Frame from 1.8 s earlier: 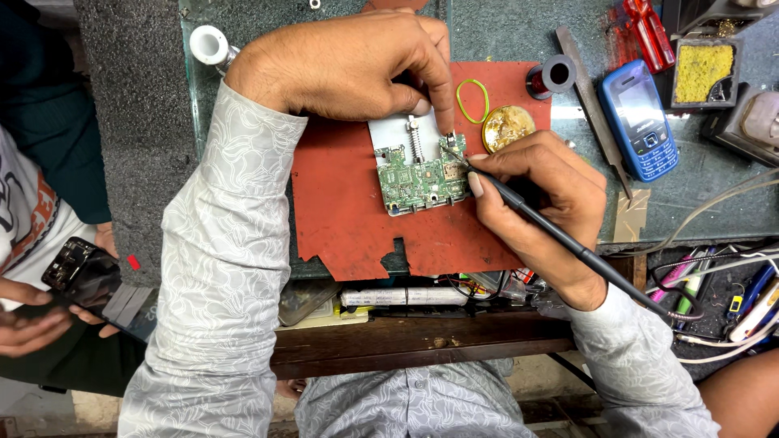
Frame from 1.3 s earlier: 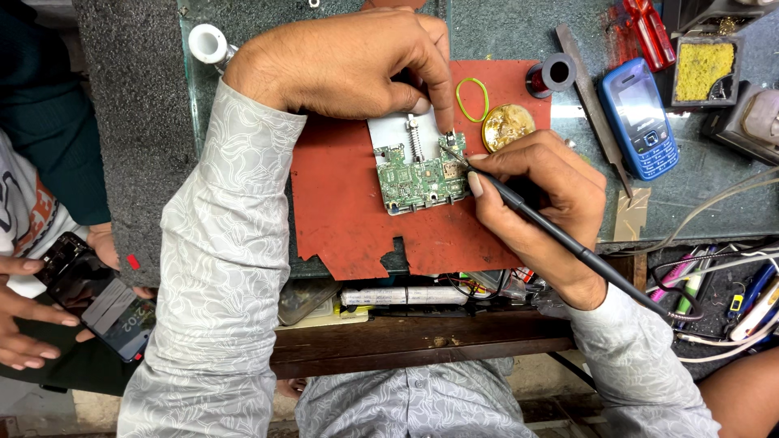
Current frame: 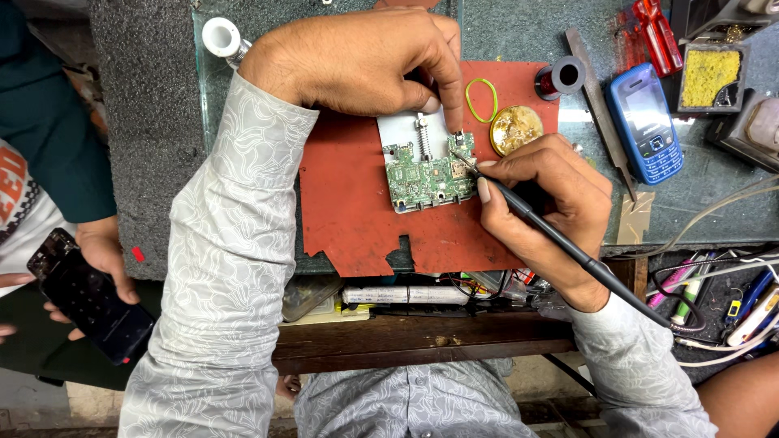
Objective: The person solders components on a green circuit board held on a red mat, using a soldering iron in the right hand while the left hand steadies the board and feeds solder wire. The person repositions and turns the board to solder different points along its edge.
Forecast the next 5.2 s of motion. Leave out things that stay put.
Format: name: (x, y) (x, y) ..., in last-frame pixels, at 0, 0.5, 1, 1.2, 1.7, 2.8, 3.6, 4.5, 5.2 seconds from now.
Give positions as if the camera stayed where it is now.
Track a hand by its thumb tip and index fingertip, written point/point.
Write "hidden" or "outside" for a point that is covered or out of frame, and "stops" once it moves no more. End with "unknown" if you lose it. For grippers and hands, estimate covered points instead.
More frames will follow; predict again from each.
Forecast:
black soldering iron: (550, 231) (550, 229) (549, 227) (550, 229) (550, 231) (583, 213) stops
right hand: (483, 183)/(494, 172) (484, 179)/(495, 165) (485, 179)/(495, 167) (483, 177)/(494, 165) (485, 181)/(496, 167) (519, 163)/(524, 164) (514, 161)/(520, 165) stops

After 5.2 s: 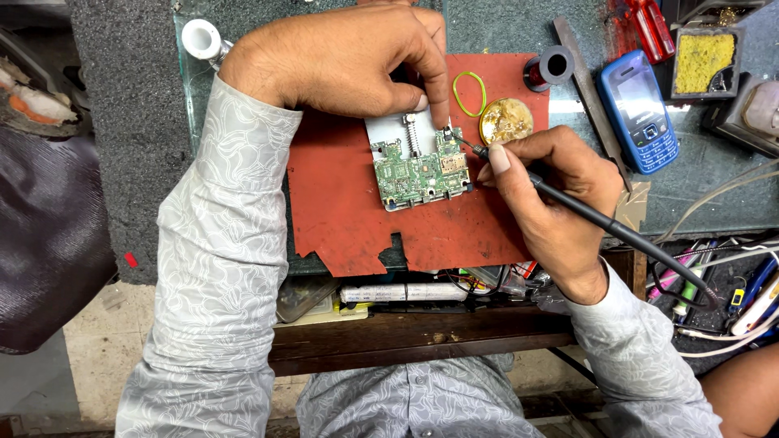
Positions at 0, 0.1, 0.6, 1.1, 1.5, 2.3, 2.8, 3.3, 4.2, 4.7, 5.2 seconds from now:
left hand: (415, 108)/(443, 116) (414, 110)/(444, 117) (412, 109)/(442, 118) (414, 109)/(441, 118) (440, 126)/(442, 110) (434, 131)/(445, 125) stops

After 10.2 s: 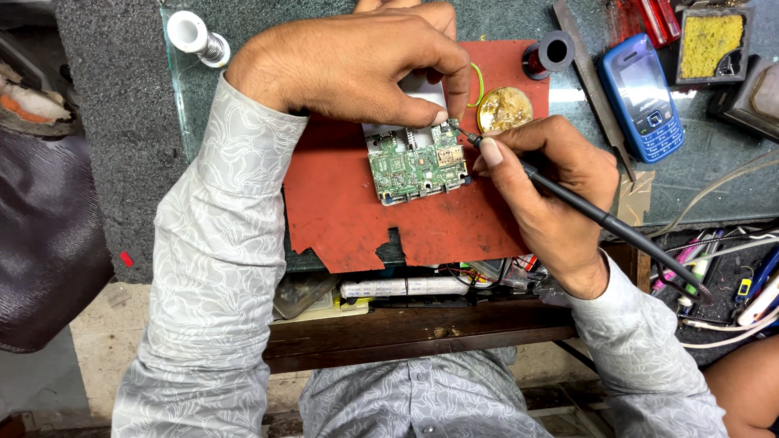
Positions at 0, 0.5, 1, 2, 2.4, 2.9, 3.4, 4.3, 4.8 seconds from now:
black soldering iron: (560, 192) (564, 199) (580, 202) (575, 187) (579, 178) (576, 183) (575, 185) (568, 184) (568, 187)
left hand: (434, 127)/(454, 115) (435, 126)/(451, 115) (428, 116)/(445, 102) (428, 142)/(430, 112) (429, 138)/(430, 108) (430, 137)/(432, 109) stops
right hand: (493, 143)/(501, 149) (497, 143)/(507, 161) (510, 140)/(518, 162) (490, 149)/(502, 139) (498, 153)/(508, 135) (496, 152)/(506, 137) stops

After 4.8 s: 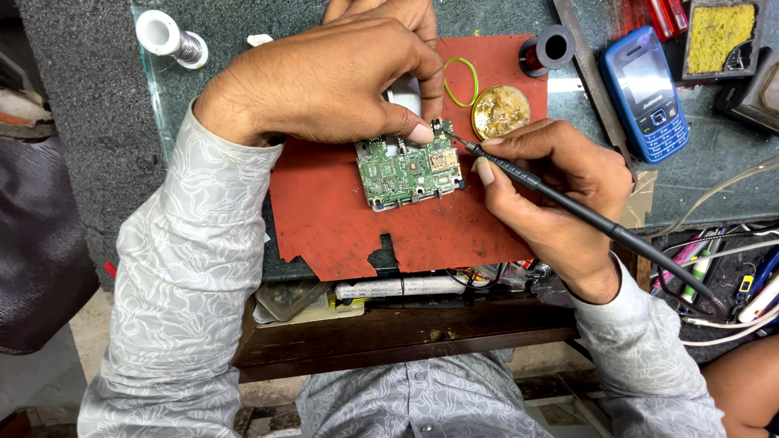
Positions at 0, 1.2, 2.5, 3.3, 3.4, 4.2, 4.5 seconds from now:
black soldering iron: (564, 202) (618, 206) (611, 287) (546, 295) (542, 291) (532, 296) (533, 293)
green circuit board in metal clamp holder: (404, 156) (406, 158) (430, 188) (422, 167) stops
left hand: (423, 145)/(425, 120) (422, 158)/(424, 128) (412, 277)/(464, 224) (420, 243)/(411, 170) (422, 239)/(411, 168) (408, 240)/(405, 168) (415, 236)/(409, 165)
right hand: (484, 164)/(499, 148) (527, 157)/(541, 157) (541, 231)/(538, 223) (478, 257)/(485, 243) (474, 256)/(481, 242) (466, 254)/(468, 245) (470, 251)/(472, 242)

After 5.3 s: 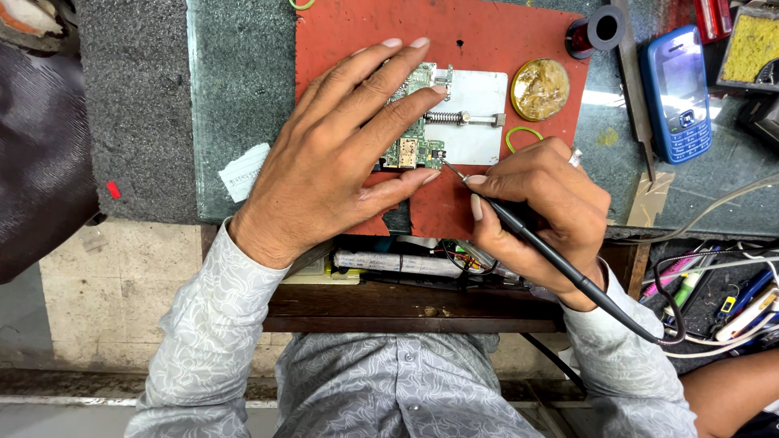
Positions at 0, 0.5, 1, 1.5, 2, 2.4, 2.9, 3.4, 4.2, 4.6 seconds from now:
black soldering iron: (538, 245) (545, 251) (541, 255) (537, 258) (584, 264) (669, 180) (617, 166) (609, 165) (606, 169) (612, 179)
green circuit board in metal clamp holder: (438, 118) (440, 120) (440, 124) (442, 127) (441, 131) (417, 116) (403, 118) (403, 118) (400, 117) (401, 125)
left hand: (428, 175)/(435, 92) (420, 185)/(436, 138) (408, 152)/(443, 141) (410, 165)/(447, 150) (403, 199)/(460, 124) (389, 189)/(419, 93) outside (382, 226)/(375, 164) (373, 182)/(370, 132) (380, 194)/(369, 118)
right hand: (479, 197)/(484, 185) (485, 203)/(492, 191) (481, 205)/(487, 196) (476, 207)/(482, 198) (542, 192)/(552, 176) (654, 127)/(662, 113) (608, 152)/(617, 138) (610, 160)/(606, 140) (606, 140)/(611, 132) (621, 150)/(627, 145)

